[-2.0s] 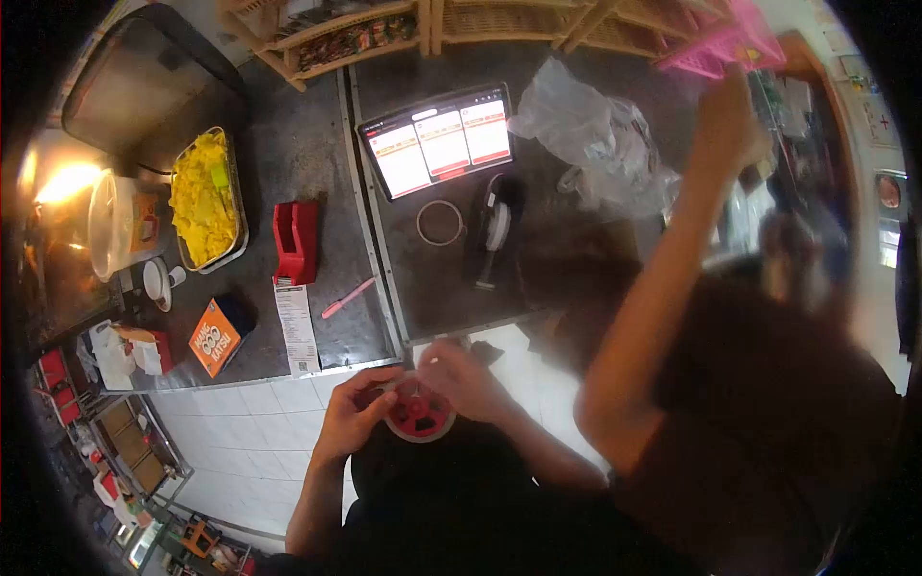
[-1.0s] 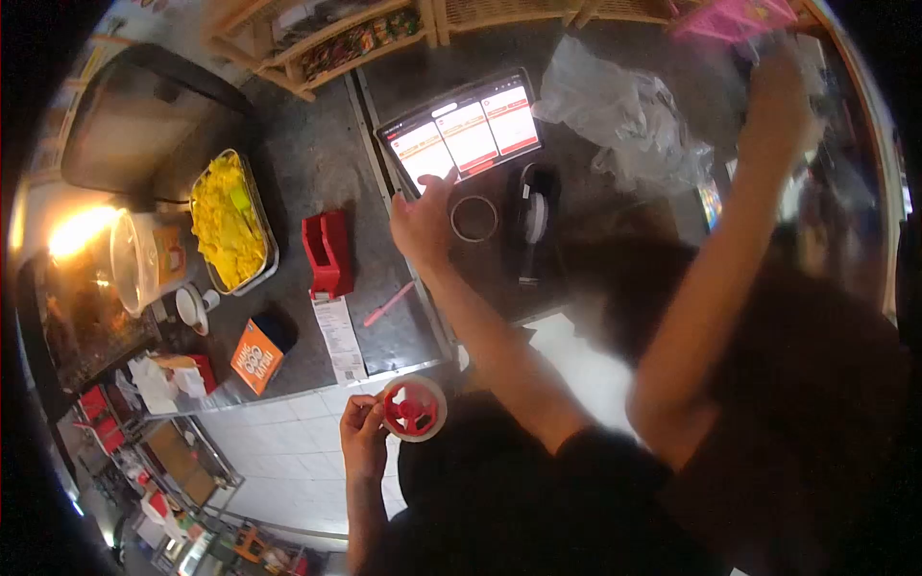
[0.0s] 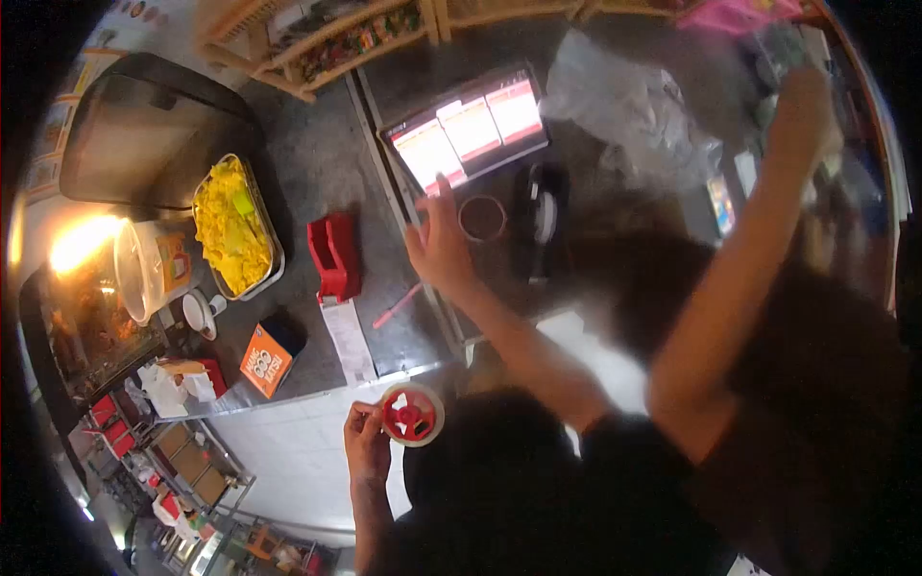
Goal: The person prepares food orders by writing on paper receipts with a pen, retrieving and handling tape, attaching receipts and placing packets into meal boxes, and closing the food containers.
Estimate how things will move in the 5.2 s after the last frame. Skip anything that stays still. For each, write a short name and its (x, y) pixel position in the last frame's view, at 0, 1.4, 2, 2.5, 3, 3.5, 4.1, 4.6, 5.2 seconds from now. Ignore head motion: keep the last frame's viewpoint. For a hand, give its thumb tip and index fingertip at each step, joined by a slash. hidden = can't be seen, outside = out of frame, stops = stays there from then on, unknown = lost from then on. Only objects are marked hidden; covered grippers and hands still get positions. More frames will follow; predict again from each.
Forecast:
tape roll with red hub: (411, 415) (422, 353) (442, 385) (433, 367) (427, 388) (418, 420) (397, 450) (433, 486) (467, 516)
left hand: (378, 412)/(377, 416) (419, 371)/(406, 334) (425, 376)/(427, 359) (420, 372)/(428, 353) (407, 383)/(411, 365) (400, 443)/(377, 408) (361, 433)/(354, 394) (424, 504)/(426, 484) (477, 492)/(480, 479)
right hand: (414, 229)/(422, 206) (433, 372)/(426, 313) (444, 359)/(431, 345) (465, 375)/(459, 355) (474, 383)/(472, 372) (469, 408)/(468, 391) (439, 469)/(448, 462) (424, 484)/(430, 477) (499, 542)/(502, 533)

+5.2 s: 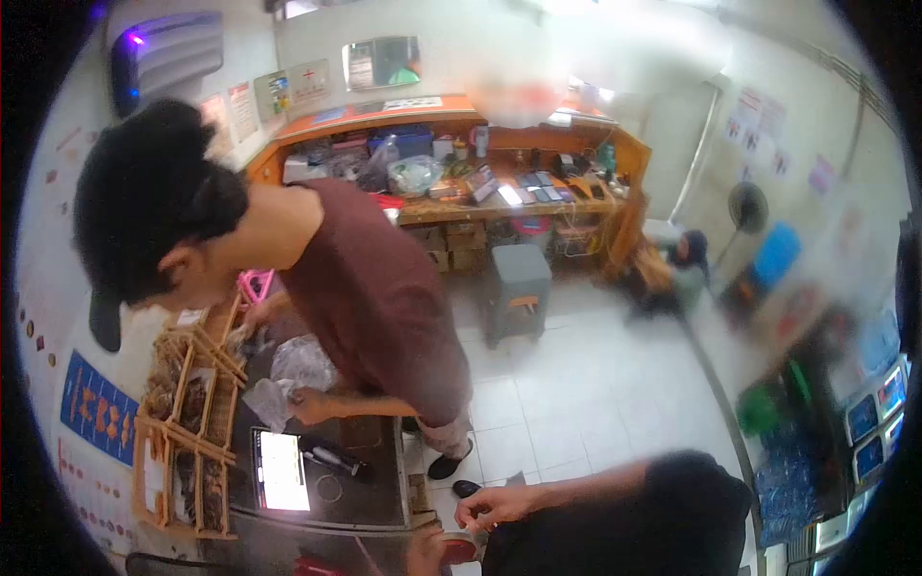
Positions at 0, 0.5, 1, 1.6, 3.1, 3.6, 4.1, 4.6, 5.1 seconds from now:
tape roll with red hub: (457, 550) (552, 437) (615, 369) (590, 398) (432, 531) (410, 542) (323, 566) (302, 563) (299, 568)
left hand: (444, 539)/(441, 535) (540, 426)/(546, 416) (598, 362)/(601, 367) (582, 393)/(582, 388) (413, 532)/(418, 524) (409, 534)/(395, 538) (321, 564)/(311, 561) (297, 559)/(288, 562) (283, 555)/(280, 555)
right hand: (473, 532)/(477, 528) (578, 386)/(575, 384) (636, 359)/(629, 349) (606, 380)/(602, 378) (449, 521)/(446, 519) (433, 527)/(430, 521) (366, 570)/(372, 565) outside outside

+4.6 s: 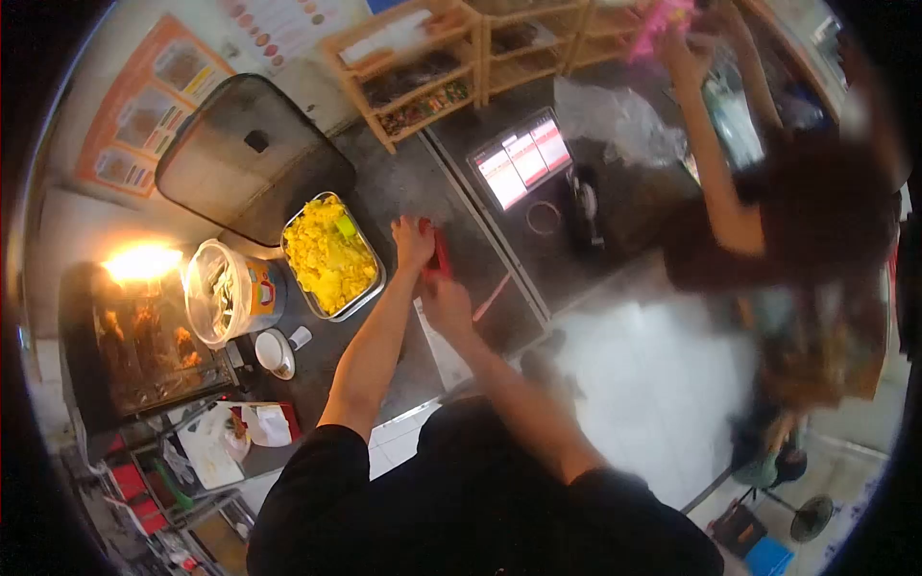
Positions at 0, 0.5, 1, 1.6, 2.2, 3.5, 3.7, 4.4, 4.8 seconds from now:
tape roll with red hub: (426, 235) (429, 239) (432, 246) (432, 257) stops
left hand: (427, 227)/(415, 219) (434, 215)/(428, 210) (432, 219)/(428, 216) (414, 220)/(417, 219) (443, 311)/(445, 314) (378, 434)/(382, 433) (374, 433)/(370, 435) (401, 442)/(396, 447) (376, 392)/(342, 371)
right hand: (423, 285)/(428, 287) (423, 285)/(427, 288) (420, 292)/(424, 292) (448, 343)/(451, 345) (460, 326)/(468, 331) (473, 359)/(476, 356) (466, 360)/(468, 357) (458, 360)/(459, 357) (457, 351)/(466, 345)

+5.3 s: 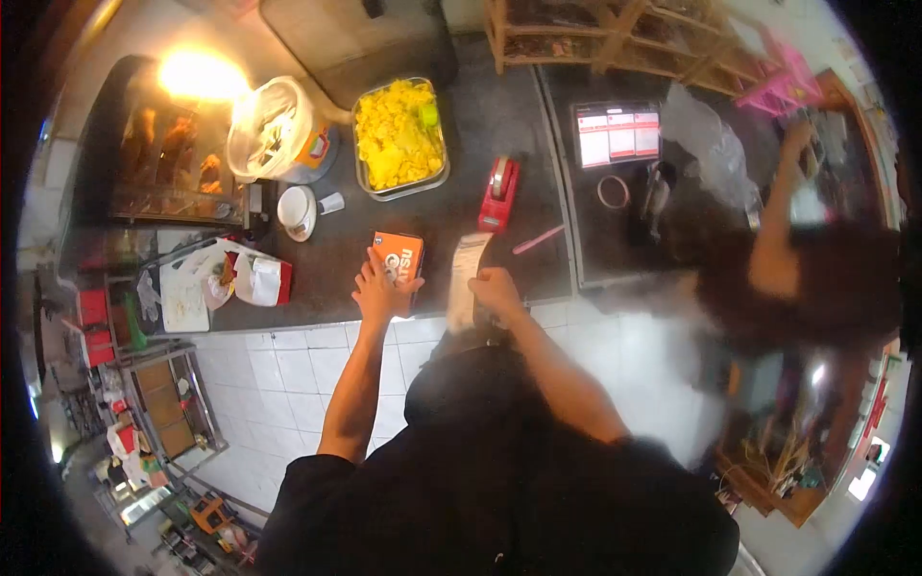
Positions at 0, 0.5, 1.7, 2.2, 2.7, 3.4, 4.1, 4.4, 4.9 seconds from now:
long printed receipt: (465, 281) (414, 277) (420, 277) (414, 277) (418, 271) (409, 272) (415, 268) (424, 273) (416, 274)
orange Mang Katsu box: (396, 271) (408, 263) (418, 258) (419, 261) (418, 265) stops
left hand: (419, 285)/(369, 250) (380, 276)/(365, 259) (420, 261)/(398, 231) (425, 294)/(410, 260) (426, 286)/(416, 246) (423, 285)/(398, 244) (420, 284)/(396, 240) (423, 286)/(399, 242) (422, 293)/(398, 247)
right hand: (472, 287)/(478, 289) (431, 288)/(437, 281) (495, 222)/(502, 212) (485, 217)/(486, 212) (475, 235)/(476, 237) (406, 240)/(415, 235) (398, 219)/(401, 219) (412, 220)/(416, 220) (406, 229)/(414, 217)

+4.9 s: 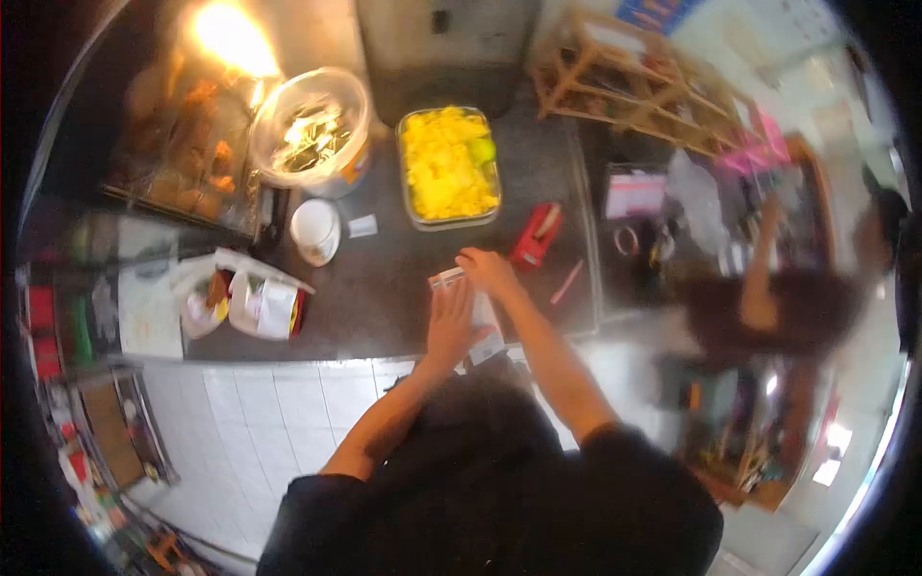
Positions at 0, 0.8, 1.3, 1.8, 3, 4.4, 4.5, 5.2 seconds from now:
long printed receipt: (473, 311) (484, 311) (494, 316) (508, 324) (490, 313) (581, 308) (609, 292) (629, 276)
orange Mang Katsu box: (460, 305) (477, 304) (483, 308) (490, 307) (481, 305) (577, 300) (602, 289) (623, 275)
left hand: (490, 331)/(469, 284) (468, 327)/(465, 319) (503, 349)/(506, 329) (526, 259)/(523, 265) (446, 300)/(441, 299) (592, 324)/(590, 320) (614, 310)/(611, 311) (507, 347)/(502, 345)
right hand: (462, 265)/(467, 253) (489, 345)/(507, 297) (547, 248)/(542, 251) (519, 342)/(516, 347) (520, 291)/(522, 291) (596, 323)/(586, 314) (615, 309)/(606, 303) (578, 338)/(575, 325)

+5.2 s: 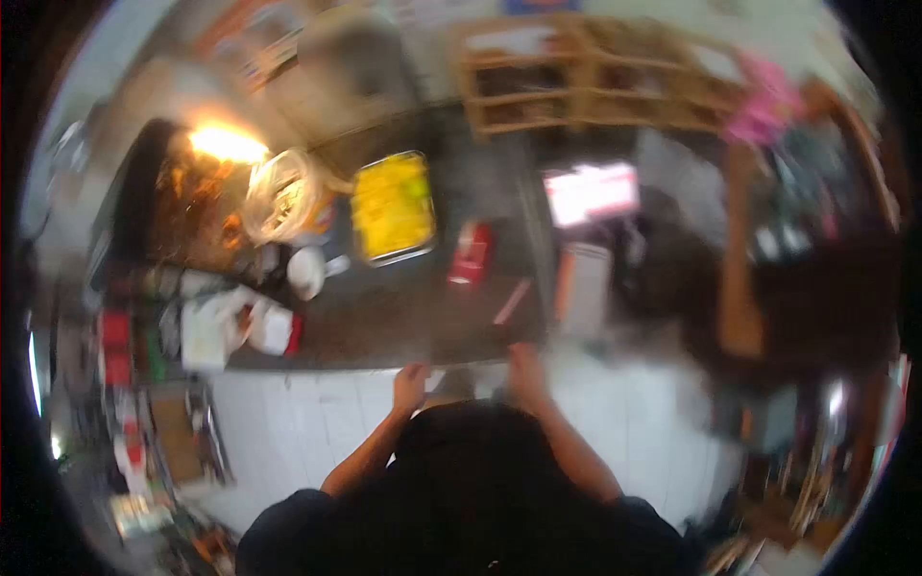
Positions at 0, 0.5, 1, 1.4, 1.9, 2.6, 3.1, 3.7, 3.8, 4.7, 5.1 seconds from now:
pink pen: (510, 302) (489, 314) (331, 329) (263, 327) (275, 331) (276, 337) (276, 340) (279, 358) (285, 356) (309, 357) (420, 357)
creased white receipt: (274, 328) (274, 328) (256, 318) (252, 327) (261, 329) (353, 310) (273, 350) (276, 362) (280, 359) (291, 342) (388, 326)
open red and white meal box: (274, 328) (274, 328) (274, 328) (274, 328) (274, 328) (296, 320) (345, 312) stops
open red and white meal box: (235, 323) (235, 323) (235, 323) (235, 323) (235, 323) (235, 323) (237, 330) (256, 330) (262, 328) stops
left hand: (430, 364)/(432, 363) (298, 371)/(297, 366) (250, 317)/(252, 309) (246, 352)/(248, 334) (254, 354)/(253, 338) (259, 336)/(259, 333) (254, 339)/(254, 338) (233, 336)/(233, 331) (237, 336)/(238, 331) (286, 323)/(293, 307) (253, 277)/(251, 272)
right hand: (515, 358)/(515, 345) (488, 318)/(490, 315) (318, 334)/(322, 334) (243, 323)/(246, 311) (251, 324)/(262, 329) (353, 310)/(360, 307) (273, 358)/(277, 347) (277, 364)/(283, 361) (284, 362)/(290, 358) (302, 368)/(314, 367) (403, 370)/(403, 365)

